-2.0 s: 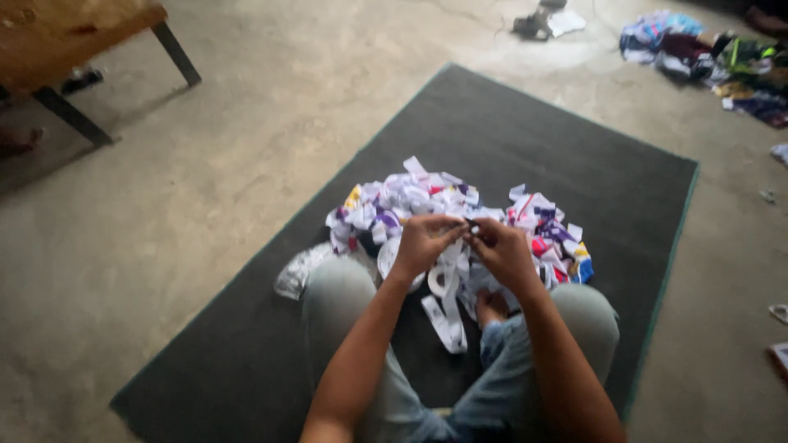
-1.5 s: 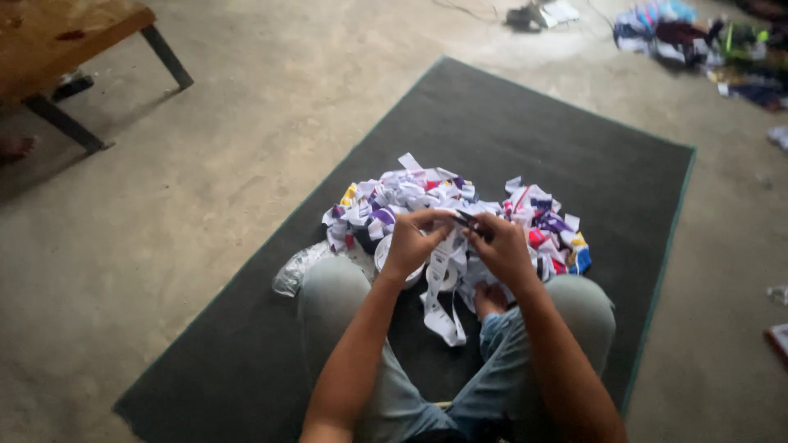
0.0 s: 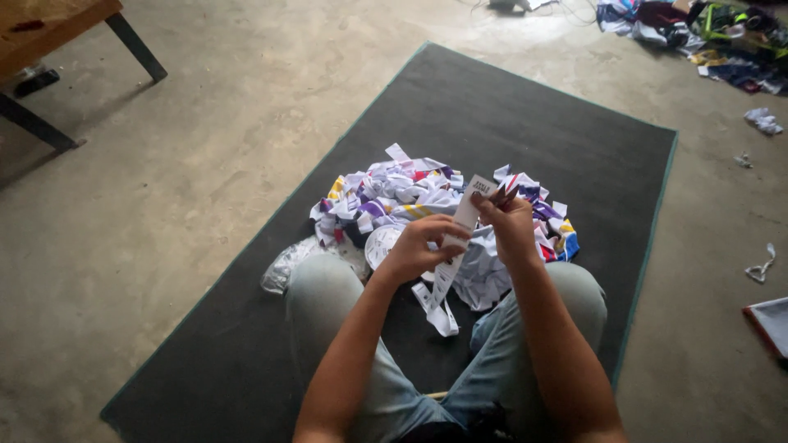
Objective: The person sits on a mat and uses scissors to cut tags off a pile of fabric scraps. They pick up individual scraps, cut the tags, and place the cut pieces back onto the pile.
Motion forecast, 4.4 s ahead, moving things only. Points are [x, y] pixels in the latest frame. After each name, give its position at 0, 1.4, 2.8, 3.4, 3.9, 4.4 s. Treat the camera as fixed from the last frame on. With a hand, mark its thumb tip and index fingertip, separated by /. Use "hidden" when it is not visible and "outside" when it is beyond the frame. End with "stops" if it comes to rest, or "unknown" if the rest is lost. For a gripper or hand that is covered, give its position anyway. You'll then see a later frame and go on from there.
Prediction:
black thread snips: [506, 197] [483, 211] [467, 221] stops
long white printed label strip: [452, 250] [433, 256] [443, 266] stops
left hand: [466, 251]/[471, 234] [445, 226]/[445, 192] [454, 234]/[455, 196] stops
right hand: [470, 197]/[479, 207] [474, 206]/[471, 221] [467, 223]/[473, 225] [465, 225]/[474, 226] stops

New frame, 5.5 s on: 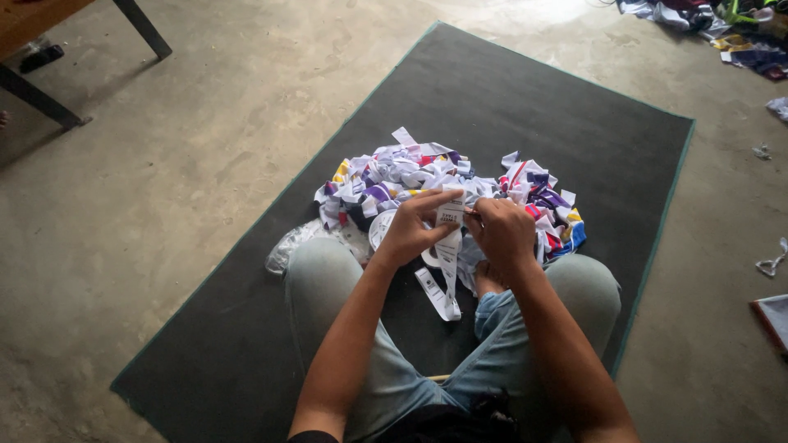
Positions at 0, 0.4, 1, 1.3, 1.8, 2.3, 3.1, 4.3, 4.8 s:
black thread snips: [472, 213] [471, 211] [472, 211] [472, 212] [470, 214] [481, 209] [504, 190] [424, 221] [436, 203]
long white printed label strip: [448, 256] [448, 257] [450, 258] [449, 258] [450, 259] [440, 255] [448, 244] [421, 271] [435, 278]
left hand: [456, 226]/[460, 184] [455, 227]/[459, 186] [456, 228]/[461, 186] [458, 228]/[462, 185] [459, 230]/[463, 191] [452, 221]/[453, 180] [455, 251]/[460, 229] [440, 272]/[441, 276] [457, 277]/[452, 281]
right hand: [467, 219]/[480, 219] [467, 219]/[480, 219] [466, 216]/[480, 217] [466, 215]/[480, 218] [468, 215]/[479, 219] [475, 213]/[487, 216] [477, 198]/[479, 183] [405, 226]/[411, 225] [427, 209]/[430, 212]

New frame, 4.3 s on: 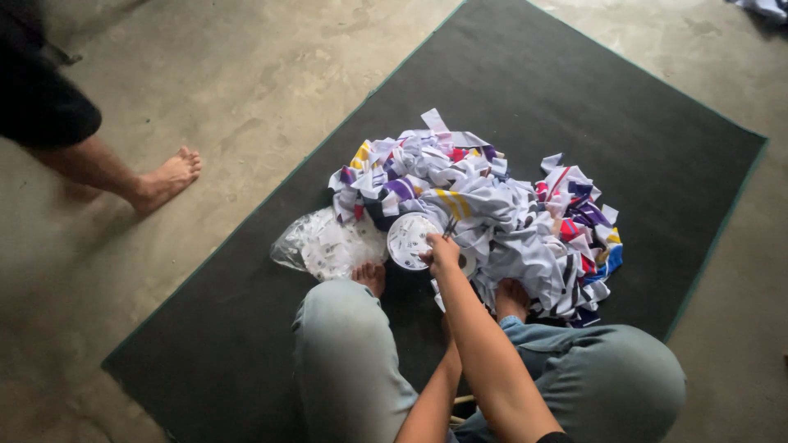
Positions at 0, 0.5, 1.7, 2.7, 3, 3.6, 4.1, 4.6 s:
black thread snips: [448, 233] [466, 216] [521, 228] [559, 241] [544, 231] [606, 229] [658, 228] [680, 217]
long white printed label strip: [440, 295] [453, 299] [493, 318] [521, 329] [495, 313] [508, 305] [518, 302] [516, 295]
left hand: [462, 299]/[463, 305] [478, 302]/[471, 305] [434, 304]/[423, 275] [460, 230]/[452, 216] [502, 253]/[514, 238] [506, 271]/[499, 262] [516, 293]/[510, 282] [531, 281]/[527, 268]
right hand: [426, 237]/[433, 235] [454, 222]/[456, 225] [517, 252]/[525, 249] [523, 253]/[535, 260] [499, 237]/[517, 245] [541, 242]/[547, 236] [598, 223]/[604, 217] [619, 211]/[620, 206]

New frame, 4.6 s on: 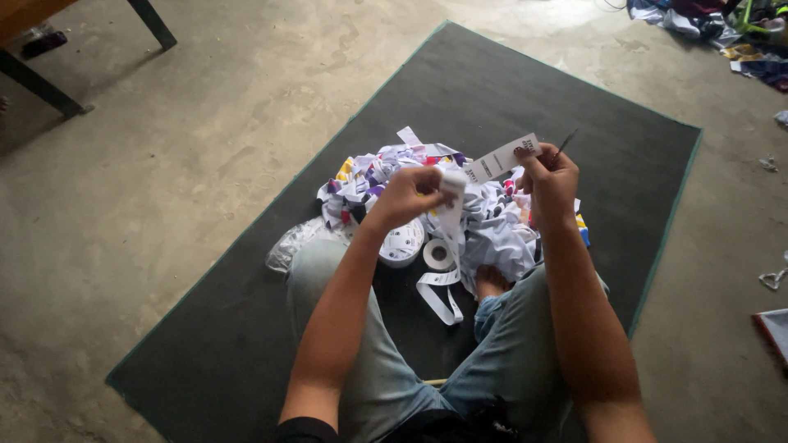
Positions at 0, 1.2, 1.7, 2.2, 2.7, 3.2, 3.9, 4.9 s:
black thread snips: [561, 149] [517, 162] [499, 166] [496, 169] [482, 185] [485, 186] [476, 195] [475, 195]
long white printed label strip: [452, 221] [463, 233] [444, 230] [446, 228] [448, 225] [449, 232] stops
left hand: [455, 199]/[452, 191] [466, 203]/[462, 173] [442, 177]/[444, 155] [450, 185]/[448, 142] [453, 194]/[448, 145] [458, 203]/[455, 150] [463, 207]/[461, 153] [462, 208]/[461, 152]
right hand: [520, 151]/[522, 149] [488, 177]/[497, 167] [496, 175]/[490, 172] [509, 156]/[482, 184] [494, 166]/[490, 199] [497, 165]/[487, 200] [485, 177]/[484, 212] [486, 174]/[485, 212]

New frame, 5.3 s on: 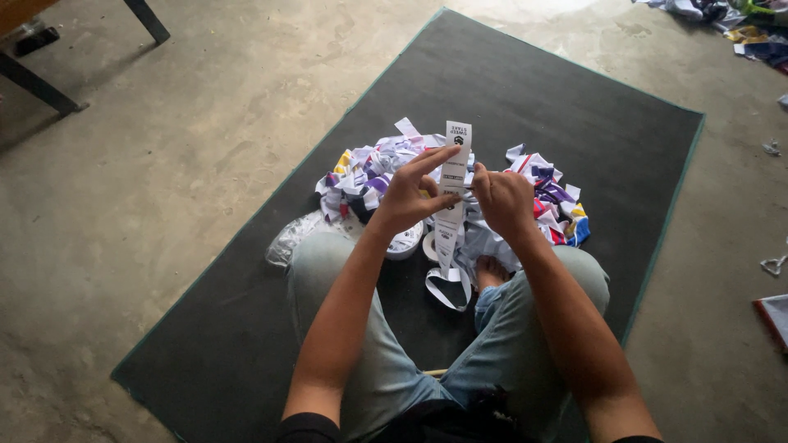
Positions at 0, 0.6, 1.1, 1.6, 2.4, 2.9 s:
black thread snips: [470, 187] [470, 190] [470, 190] [486, 171] [497, 176] [531, 163]
long white printed label strip: [448, 228] [448, 229] [450, 229] [446, 240] [455, 241] [471, 234]
single white printed label: [456, 153] [456, 154] [459, 156] [453, 144] [444, 143] [406, 213]
left hand: [458, 200]/[455, 144] [460, 203]/[457, 145] [459, 203]/[458, 146] [459, 196]/[452, 139] [456, 191]/[442, 138] [410, 212]/[411, 204]
right hand: [480, 166]/[483, 204] [480, 164]/[480, 204] [477, 165]/[482, 205] [504, 156]/[487, 198] [463, 194]/[459, 192] [493, 179]/[493, 171]

